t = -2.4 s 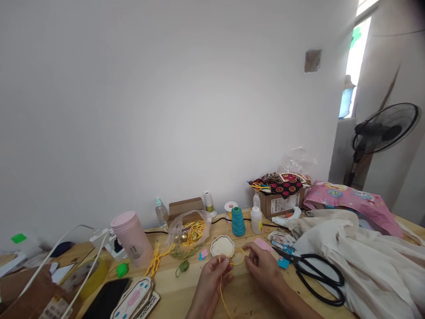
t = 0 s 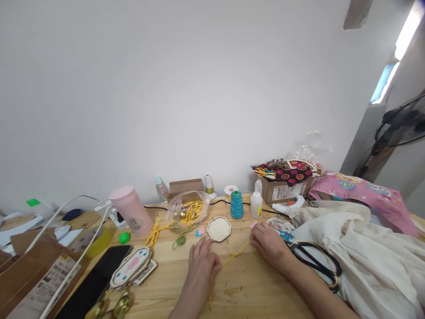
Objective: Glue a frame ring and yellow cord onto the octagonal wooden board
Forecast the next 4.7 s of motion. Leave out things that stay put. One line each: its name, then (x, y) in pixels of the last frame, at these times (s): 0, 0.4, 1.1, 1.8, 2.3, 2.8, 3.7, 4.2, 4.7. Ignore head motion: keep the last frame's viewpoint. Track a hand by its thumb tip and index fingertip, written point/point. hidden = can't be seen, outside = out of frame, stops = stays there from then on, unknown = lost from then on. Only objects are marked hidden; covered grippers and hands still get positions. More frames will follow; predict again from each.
yellow cord: (242, 251) (238, 243) (245, 230) (249, 226) (229, 242) stops
left hand: (215, 265)/(219, 267) (193, 271)/(192, 277) (236, 242)/(239, 241) (226, 244)/(231, 245) (222, 237)/(225, 238) (227, 242)/(230, 245) (226, 242)/(230, 247) (226, 242)/(230, 244) (226, 243)/(229, 248)
right hand: (254, 238)/(253, 242) (256, 232)/(256, 237) (256, 229)/(254, 231) (268, 223)/(265, 221) (237, 242)/(234, 238) (234, 244)/(231, 242) stops

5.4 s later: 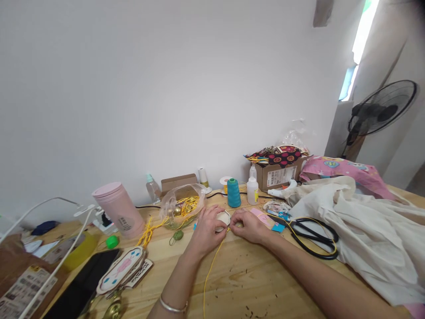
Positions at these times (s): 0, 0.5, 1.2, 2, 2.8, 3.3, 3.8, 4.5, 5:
yellow cord: (228, 227) (228, 227) (229, 227) (230, 221) (234, 224) (234, 213) (237, 219) stops
left hand: (224, 228)/(229, 231) (224, 228)/(229, 231) (224, 228)/(228, 230) (227, 228)/(232, 225) (225, 242)/(224, 247) (235, 219)/(238, 222) (231, 226)/(233, 230) (224, 238)/(225, 243) (219, 237)/(220, 245)
right hand: (234, 226)/(231, 229) (233, 226)/(230, 228) (234, 222)/(233, 226) (235, 216)/(231, 216) (239, 213)/(235, 212) (237, 212)/(232, 209) (244, 206)/(240, 204) stops

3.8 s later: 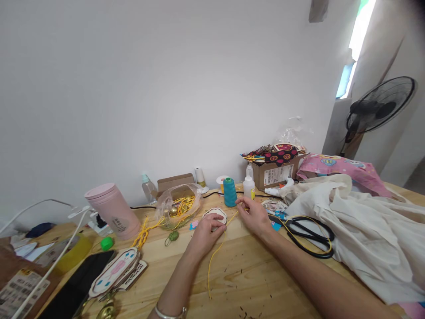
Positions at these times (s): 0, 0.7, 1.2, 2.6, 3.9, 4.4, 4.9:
yellow cord: (232, 219) (234, 219) (234, 219) (223, 233) stops
left hand: (226, 226)/(229, 230) (219, 238)/(220, 244) (214, 237)/(215, 246) (219, 231)/(222, 233) (219, 233)/(220, 240) stops
right hand: (240, 205)/(236, 204) (243, 204)/(238, 202) (243, 204)/(239, 202) (229, 234)/(226, 231) (226, 230)/(227, 231) (227, 229)/(226, 227) (228, 230)/(225, 231)

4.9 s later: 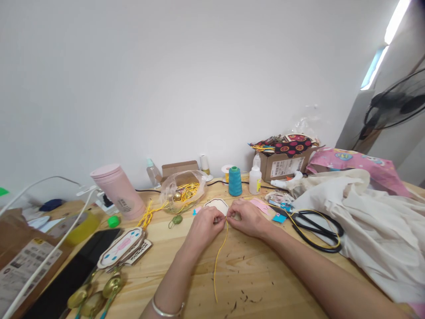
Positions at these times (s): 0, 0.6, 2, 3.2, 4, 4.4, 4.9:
left hand: (222, 219)/(225, 225) (220, 218)/(223, 222) (221, 218)/(225, 224) (225, 220)/(227, 221) (230, 218)/(226, 214) (233, 223)/(226, 215) (231, 222)/(220, 218)
right hand: (231, 217)/(228, 218) (232, 216)/(229, 219) (231, 218)/(226, 214) (235, 217)/(233, 219) (230, 225)/(230, 228) (230, 216)/(223, 212) (226, 217)/(225, 219)

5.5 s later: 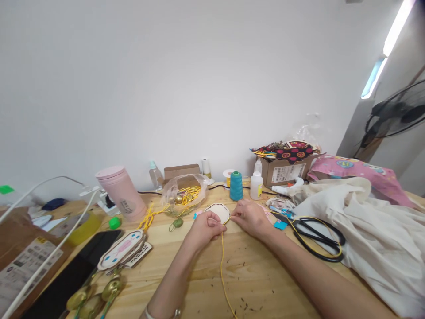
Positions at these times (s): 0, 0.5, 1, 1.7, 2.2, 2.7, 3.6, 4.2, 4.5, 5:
yellow cord: (224, 224) (234, 231) (236, 226) (229, 227) (247, 261) (232, 246) (230, 224) (231, 227) (231, 226) (226, 225)
left hand: (229, 227)/(220, 222) (235, 236)/(233, 226) (230, 230)/(236, 243) (227, 222)/(232, 220) (222, 223)/(228, 217) (220, 218)/(229, 223) (225, 224)/(222, 231) (223, 222)/(224, 229) (221, 225)/(224, 231) (225, 223)/(226, 233)
right hand: (233, 216)/(232, 218) (233, 219)/(232, 219) (233, 222)/(233, 217) (238, 240)/(236, 238) unknown

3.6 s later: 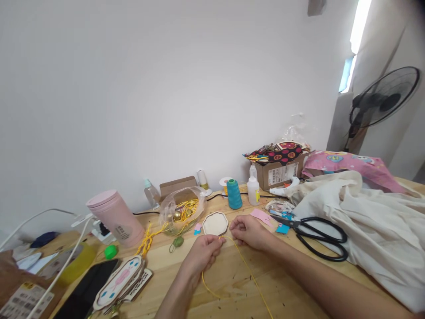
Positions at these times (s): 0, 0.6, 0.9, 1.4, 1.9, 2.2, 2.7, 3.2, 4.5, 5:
yellow cord: (232, 237) (233, 239) (233, 238) (228, 237) (228, 240) (231, 245) (226, 239) (226, 239) (224, 237) (221, 239)
left hand: (226, 237)/(224, 245) (224, 235)/(226, 243) (223, 239)/(227, 245) (227, 236)/(228, 246) (224, 234)/(226, 246) (229, 236)/(229, 251) (227, 234)/(222, 248) (228, 235)/(225, 244) (225, 236)/(223, 236) (221, 237)/(215, 238)
right hand: (233, 234)/(229, 232) (231, 232)/(229, 234) (233, 231)/(231, 233) (232, 240)/(229, 244) (226, 239)/(223, 240) (227, 244)/(222, 243) (231, 241)/(226, 238) (230, 238)/(223, 238) (225, 239)/(221, 235) (224, 239)/(221, 239)

